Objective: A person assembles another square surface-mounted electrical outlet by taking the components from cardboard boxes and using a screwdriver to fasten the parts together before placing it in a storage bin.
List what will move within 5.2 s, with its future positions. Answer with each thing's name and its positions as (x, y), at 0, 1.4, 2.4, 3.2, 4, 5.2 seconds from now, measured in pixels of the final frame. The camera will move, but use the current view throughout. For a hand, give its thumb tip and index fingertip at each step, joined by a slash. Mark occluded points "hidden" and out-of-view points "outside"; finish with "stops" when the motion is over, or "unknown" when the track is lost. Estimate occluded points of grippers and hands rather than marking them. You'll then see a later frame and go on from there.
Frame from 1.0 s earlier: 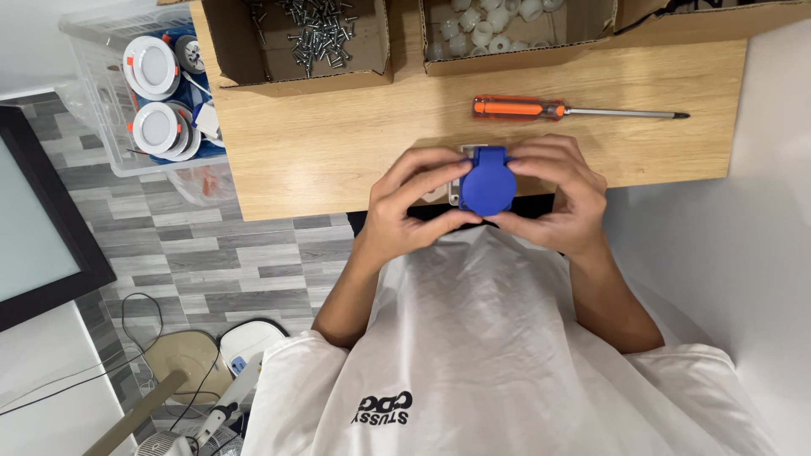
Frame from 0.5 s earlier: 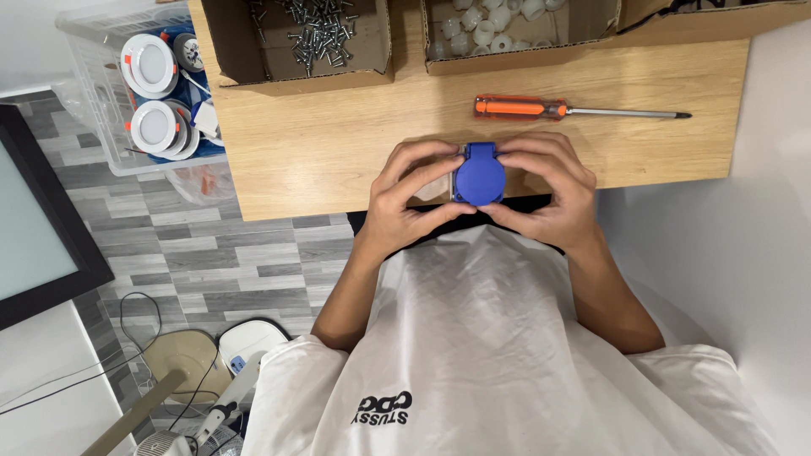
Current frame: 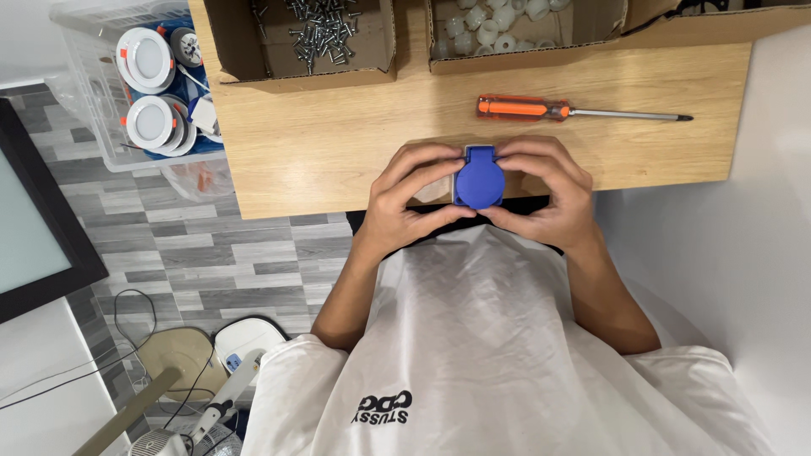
blue outlet socket with flip lid: (479, 179) (477, 175) (476, 179) (455, 175) (449, 175) (462, 190)
white square outlet base box: (471, 180) (474, 174) (476, 178) (458, 178) (453, 178) (465, 189)
left hand: (475, 210)/(463, 163) (482, 187)/(482, 136) (501, 203)/(497, 162) (460, 205)/(451, 150) (460, 200)/(444, 146) (476, 215)/(455, 156)
right hand: (479, 200)/(500, 161) (487, 186)/(483, 142) (473, 210)/(493, 132) (524, 119)/(523, 56) (473, 5)/(462, 14) (513, 189)/(518, 168)

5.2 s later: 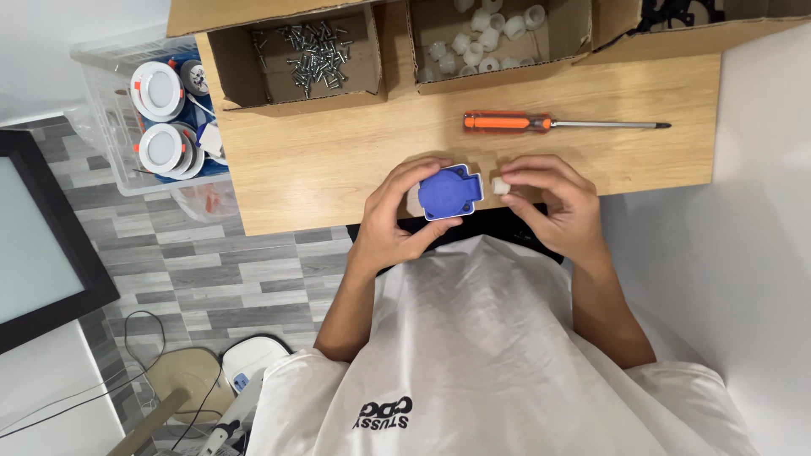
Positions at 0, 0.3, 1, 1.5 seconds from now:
blue outlet socket with flip lid: (449, 194) (452, 200) (455, 208) (456, 213)
left hand: (464, 218)/(440, 162) (466, 223)/(444, 171) (467, 229)/(449, 181) (468, 232)/(453, 186)
right hand: (500, 193)/(503, 172) (500, 195)/(500, 180) (492, 202)/(493, 183) (493, 215)/(498, 181)

